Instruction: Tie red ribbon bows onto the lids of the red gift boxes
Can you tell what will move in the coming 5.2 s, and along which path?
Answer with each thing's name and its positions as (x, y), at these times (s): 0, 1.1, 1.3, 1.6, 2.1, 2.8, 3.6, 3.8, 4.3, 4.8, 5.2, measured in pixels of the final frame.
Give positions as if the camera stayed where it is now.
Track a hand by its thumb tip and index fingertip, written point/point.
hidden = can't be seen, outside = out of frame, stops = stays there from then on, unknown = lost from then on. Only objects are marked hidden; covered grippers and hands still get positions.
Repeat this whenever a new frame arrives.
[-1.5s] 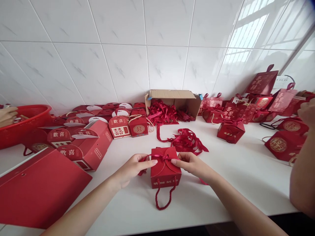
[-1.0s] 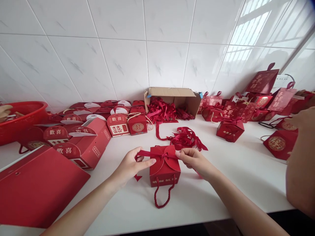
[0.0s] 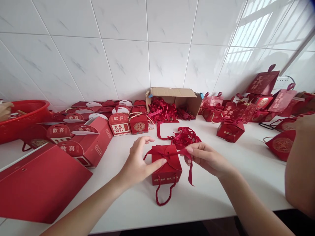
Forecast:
small red gift box with cord handle: (166, 165) (166, 167) (166, 167) (167, 168) (165, 167) (164, 168) (167, 169) (169, 173) (166, 169) (169, 173) (170, 174)
red satin bow ribbon: (170, 153) (177, 143) (176, 142) (172, 147) (171, 151) (171, 152) (167, 150) (169, 158) (170, 148) stops
left hand: (163, 159)/(154, 144) (172, 149)/(172, 152) (171, 141)/(167, 152) (165, 140)/(161, 150) (157, 146)/(154, 146) (159, 151)/(155, 160) (161, 158)/(163, 162) (170, 158)/(173, 162) (182, 142)/(179, 137) (165, 150)/(164, 153) (170, 155)/(165, 152)
right hand: (187, 150)/(189, 161) (186, 146)/(178, 143) (184, 147)/(177, 145) (172, 151)/(168, 142) (168, 150)/(166, 154) (170, 155)/(163, 160) (169, 152)/(166, 157) (167, 154)/(165, 156) (166, 154)/(168, 165) (171, 152)/(171, 153) (173, 152)/(178, 152)

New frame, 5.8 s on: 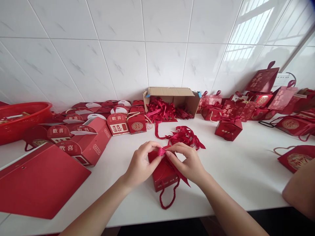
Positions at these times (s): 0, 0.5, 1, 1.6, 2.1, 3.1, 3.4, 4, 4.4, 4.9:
red satin bow ribbon: (163, 152) (164, 149) (165, 150) (166, 149) (165, 157) (160, 168) (162, 169) (164, 169) stops
left hand: (162, 154)/(161, 150) (161, 154)/(163, 147) (163, 152)/(164, 144) (161, 153)/(164, 153) (158, 157)/(162, 158) (156, 155)/(160, 159) (154, 152)/(159, 156) (156, 160)/(157, 160) (157, 162)/(157, 159) (157, 161)/(155, 155)
right hand: (167, 153)/(164, 152) (166, 155)/(165, 158) (166, 154)/(165, 162) (167, 151)/(163, 157) (175, 154)/(168, 143) (175, 158)/(156, 162) (171, 162)/(155, 166) (170, 163)/(155, 168) stops

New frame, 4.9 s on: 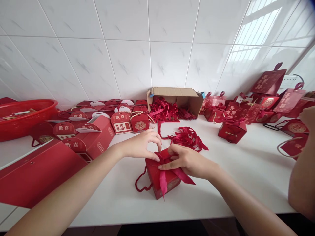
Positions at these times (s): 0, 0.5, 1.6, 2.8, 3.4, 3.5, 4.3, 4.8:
red satin bow ribbon: (167, 167) (167, 168) (167, 170) (172, 164) (171, 167) (171, 166) (172, 165) (173, 162)
left hand: (161, 161)/(159, 155) (161, 160)/(160, 162) (162, 155)/(156, 155) (170, 159)/(153, 157) (169, 161)/(152, 157) (170, 161)/(152, 158) (171, 158)/(153, 160) (170, 163)/(151, 159)
right hand: (172, 164)/(159, 169) (172, 163)/(159, 170) (172, 164)/(159, 170) (178, 153)/(176, 157) (180, 154)/(183, 159) (180, 153)/(179, 158) (180, 151)/(180, 155) (184, 147)/(185, 151)

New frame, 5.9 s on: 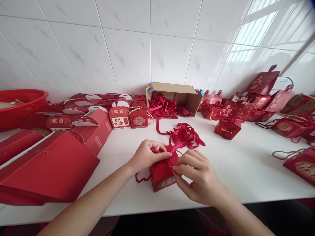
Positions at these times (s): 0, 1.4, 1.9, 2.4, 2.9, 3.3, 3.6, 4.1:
red satin bow ribbon: (172, 156) (170, 159) (166, 159) stops
left hand: (173, 154)/(154, 157) (170, 153)/(148, 152) (170, 155)/(149, 153) (169, 157)/(149, 152) (169, 157)/(153, 157) (170, 159)/(150, 155) (170, 160)/(150, 153) (166, 154)/(154, 153)
right hand: (178, 171)/(176, 176) (190, 144)/(182, 145) (179, 152)/(181, 153) (183, 148)/(186, 151) (175, 144)/(173, 147) (172, 143)/(184, 151) (172, 144)/(185, 151) (176, 140)/(180, 151)

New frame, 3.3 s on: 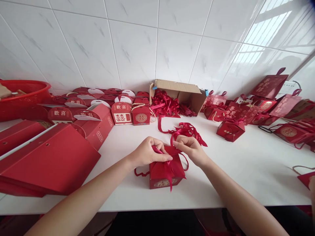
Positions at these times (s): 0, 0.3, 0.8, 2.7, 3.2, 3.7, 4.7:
small red gift box with cord handle: (166, 168) (166, 169) (166, 170) (247, 144) stops
red satin bow ribbon: (170, 159) (170, 159) (170, 158) (257, 135) stops
large tapered red gift box: (52, 161) (52, 161) (52, 161) hidden (169, 200) (174, 193) (154, 162)
large tapered red gift box: (21, 134) (21, 134) (21, 134) (21, 134) (21, 134) hidden (131, 160)
right hand: (175, 142)/(186, 151) (175, 143)/(188, 151) (179, 139)/(183, 150) (229, 161)/(252, 154) (178, 208)/(186, 165) (175, 203)/(177, 176) (167, 187)/(161, 170)

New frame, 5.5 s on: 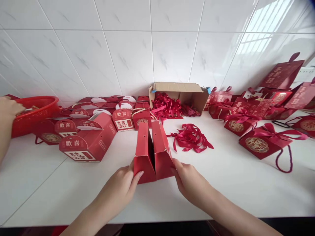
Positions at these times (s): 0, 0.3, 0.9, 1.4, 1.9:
large tapered red gift box: (162, 151) (200, 102) (213, 110) (215, 112) (215, 112)
large tapered red gift box: (144, 153) (183, 102) (201, 109) (200, 111) (200, 111)
bunch of loose red ribbons: (191, 138) (191, 138) (191, 138) (166, 142) (147, 147)
left hand: (140, 170)/(140, 180) (178, 119)/(176, 114) (196, 126)/(191, 116) (170, 130)/(172, 127) (153, 135)/(156, 135)
right hand: (177, 169)/(168, 167) (208, 122)/(200, 119) (215, 124)/(212, 122) (208, 124)/(209, 115) (177, 131)/(176, 132)

